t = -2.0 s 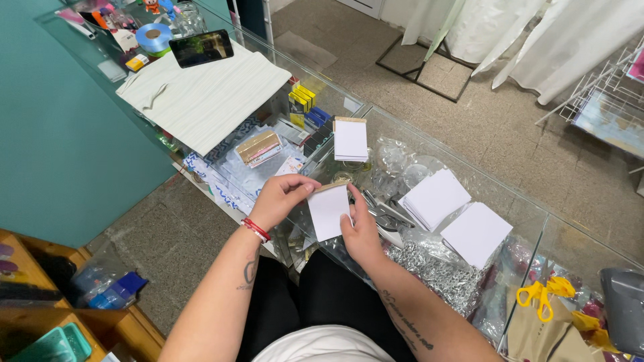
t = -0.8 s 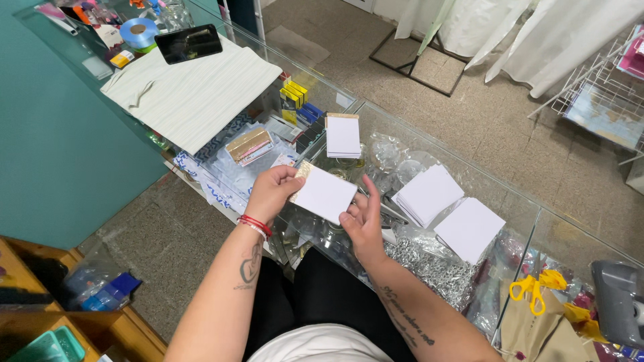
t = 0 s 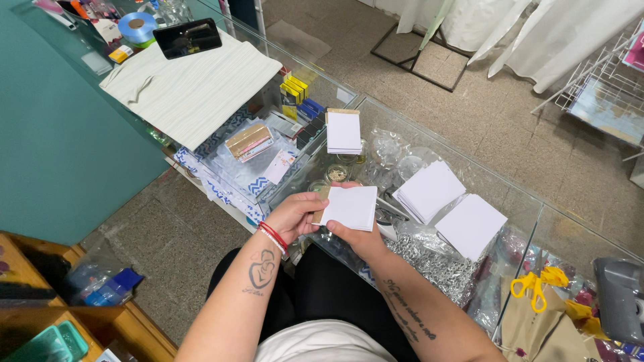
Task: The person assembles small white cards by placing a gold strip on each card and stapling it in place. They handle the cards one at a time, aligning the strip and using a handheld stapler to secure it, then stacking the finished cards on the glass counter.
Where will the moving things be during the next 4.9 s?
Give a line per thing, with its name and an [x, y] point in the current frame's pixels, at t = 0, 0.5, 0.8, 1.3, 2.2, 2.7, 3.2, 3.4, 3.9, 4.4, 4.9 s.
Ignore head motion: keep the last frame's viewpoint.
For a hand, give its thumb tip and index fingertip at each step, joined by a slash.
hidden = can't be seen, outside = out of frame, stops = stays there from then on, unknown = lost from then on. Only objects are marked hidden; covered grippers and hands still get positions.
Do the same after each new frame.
white card pad with gold strip: [348, 207] [340, 198] [346, 205] [311, 165] [316, 165] [321, 171] [321, 174] [322, 169] [320, 161] [332, 174] [334, 202]
metal handheld stapler: [390, 210] [390, 210] [377, 208] [364, 206] [348, 206] [356, 209] [356, 209] [353, 210] [346, 208] [350, 209] [352, 212]
left hand: [330, 203]/[330, 203] [325, 198]/[323, 198] [329, 214]/[327, 210] [324, 187]/[318, 180] [331, 186]/[323, 181] [336, 194]/[331, 188] [339, 202]/[337, 198] [335, 197]/[333, 196] [325, 187]/[320, 180] [325, 194]/[321, 188] [316, 187]/[322, 183]
right hand: [326, 226]/[344, 187] [357, 199]/[368, 170] [369, 197]/[377, 168] [357, 221]/[378, 193] [345, 215]/[352, 192] [348, 215]/[366, 215] [351, 218]/[365, 216] [346, 217]/[361, 211] [340, 222]/[357, 199] [341, 220]/[359, 199] [348, 200]/[352, 177]

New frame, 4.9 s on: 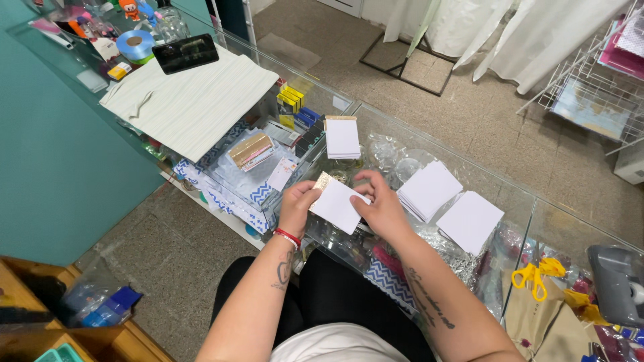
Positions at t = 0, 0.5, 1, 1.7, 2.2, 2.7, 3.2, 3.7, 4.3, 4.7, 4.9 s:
white card pad with gold strip: [338, 202] [341, 131] stops
metal handheld stapler: [354, 212] [355, 214] [355, 214] [355, 214] [355, 214] [367, 197] [382, 201] stops
bunch of white cards: hidden hidden hidden hidden hidden [431, 186] [356, 208] [343, 210] stops
small bunch of white cards: hidden hidden hidden hidden hidden hidden [406, 205] [393, 216] [387, 211] hidden hidden
left hand: [319, 188]/[324, 185] [314, 182]/[314, 172] [323, 189]/[325, 183] [324, 194]/[329, 191] [331, 199]/[336, 196] [351, 222]/[360, 211] [339, 199]/[351, 207] [346, 206]/[342, 202] [346, 210]/[345, 205] [342, 211]/[335, 192] [339, 211]/[333, 196]
right hand: [351, 199]/[354, 177] [356, 141]/[349, 132] [352, 149]/[355, 139] [419, 208]/[423, 196] [425, 201]/[426, 197] [429, 199]/[425, 192] [372, 226]/[361, 215] [392, 233]/[402, 189] [397, 209]/[397, 187] [366, 212]/[369, 186] [365, 215]/[370, 186]

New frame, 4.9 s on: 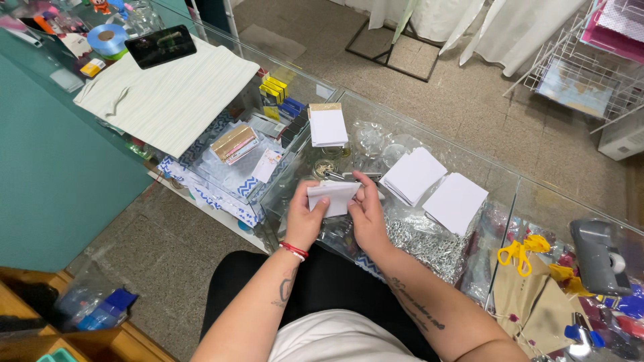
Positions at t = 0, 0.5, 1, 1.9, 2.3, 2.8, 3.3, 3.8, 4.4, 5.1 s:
bunch of white cards: [333, 197] [332, 198] [331, 197] [334, 193] [332, 196] [328, 201] [331, 203] [331, 205] [333, 209] [346, 169]
pale printed paper strip: [267, 166] [267, 166] [267, 166] [267, 166] [269, 163] [325, 176] [331, 183] [332, 186] [330, 190] [324, 178]
left hand: [328, 200]/[321, 185] [331, 205]/[321, 187] [327, 204]/[322, 190] [277, 184]/[286, 174] [261, 171]/[260, 165] [310, 170]/[314, 163] [316, 179]/[320, 173] [320, 184]/[325, 176] [327, 193]/[323, 190] [325, 176]/[322, 181]
right hand: [354, 202]/[358, 174] [344, 204]/[341, 184] [345, 204]/[339, 192] [348, 200]/[342, 192] [348, 201]/[342, 187] [346, 204]/[340, 189] [346, 204]/[340, 188] [347, 204]/[339, 190] [346, 206]/[337, 190] [337, 203]/[344, 186]

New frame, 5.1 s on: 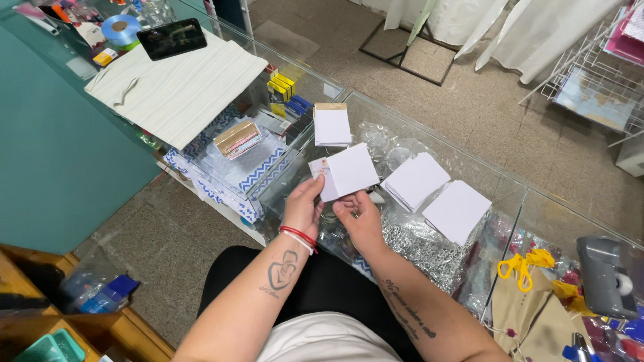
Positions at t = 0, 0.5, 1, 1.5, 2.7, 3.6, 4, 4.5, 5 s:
metal handheld stapler: [357, 188] [357, 188] [357, 188] [357, 188] [357, 188] [337, 186] [323, 190] [324, 196] [330, 196]
bunch of white cards: [346, 171] [355, 190] [355, 203] [337, 174] [339, 186] [297, 161] [281, 152] [296, 153] [303, 154]
pale printed paper strip: [322, 178] [331, 190] [333, 198] [316, 177] [324, 202] [304, 183] [297, 170] [312, 171] [318, 174]
left hand: [324, 176]/[321, 181] [333, 184]/[334, 187] [337, 194]/[337, 198] [317, 176]/[316, 177] [324, 209]/[324, 205] [298, 182]/[295, 181] [291, 172]/[289, 173] [304, 174]/[301, 175] [309, 176]/[306, 177]
right hand: [335, 204]/[344, 188] [329, 211]/[346, 191] [319, 222]/[343, 181] [342, 198]/[335, 190] [338, 199]/[341, 189] [338, 200]/[356, 171] [325, 205]/[340, 186] stops

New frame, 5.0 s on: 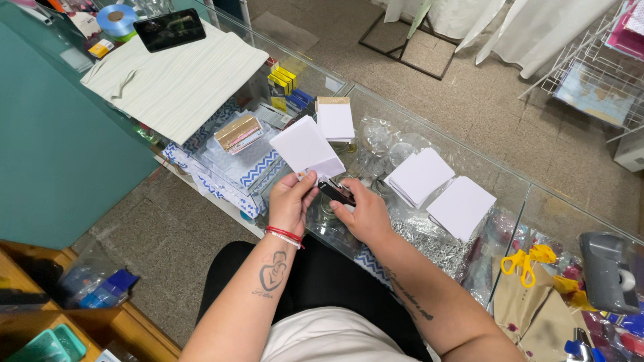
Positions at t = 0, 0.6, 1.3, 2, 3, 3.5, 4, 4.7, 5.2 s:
bunch of white cards: [307, 149] [312, 151] [297, 147] [296, 150] [302, 156] [313, 161] [337, 180] [335, 118] [332, 117]
pale printed paper strip: [323, 169] [328, 171] [314, 166] [303, 172] [298, 177] hidden hidden [336, 100] [333, 100]
left hand: [314, 171]/[310, 173] [320, 175]/[315, 174] [307, 167]/[304, 164] [297, 170]/[293, 163] [294, 174]/[292, 172] [293, 177]/[295, 173] [319, 182]/[312, 153] [304, 168]/[302, 161] [303, 171]/[303, 166]
right hand: [332, 201]/[342, 185] [333, 198]/[354, 201] [329, 207]/[344, 189] [329, 210]/[347, 185] [328, 212]/[343, 184] [331, 199]/[348, 165] [353, 176]/[351, 173] [353, 123]/[355, 124] [342, 129]/[352, 110]

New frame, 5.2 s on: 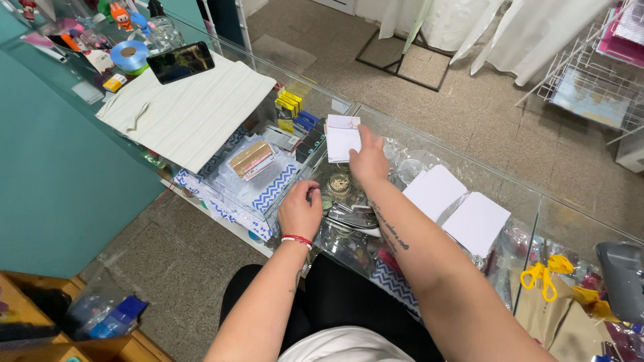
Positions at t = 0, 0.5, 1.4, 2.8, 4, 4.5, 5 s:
bunch of white cards: hidden hidden [439, 186] [427, 170] [331, 198] [337, 200] [337, 202]
left hand: [317, 192]/[317, 187] [317, 192]/[318, 189] [319, 194]/[320, 192] [341, 207]/[343, 198] [327, 204]/[325, 192] [331, 210]/[329, 197] [331, 211]/[332, 200]
right hand: [352, 149]/[361, 130] [351, 151]/[344, 135] [428, 212]/[433, 201] [434, 190]/[429, 174] [356, 220]/[358, 186] stops

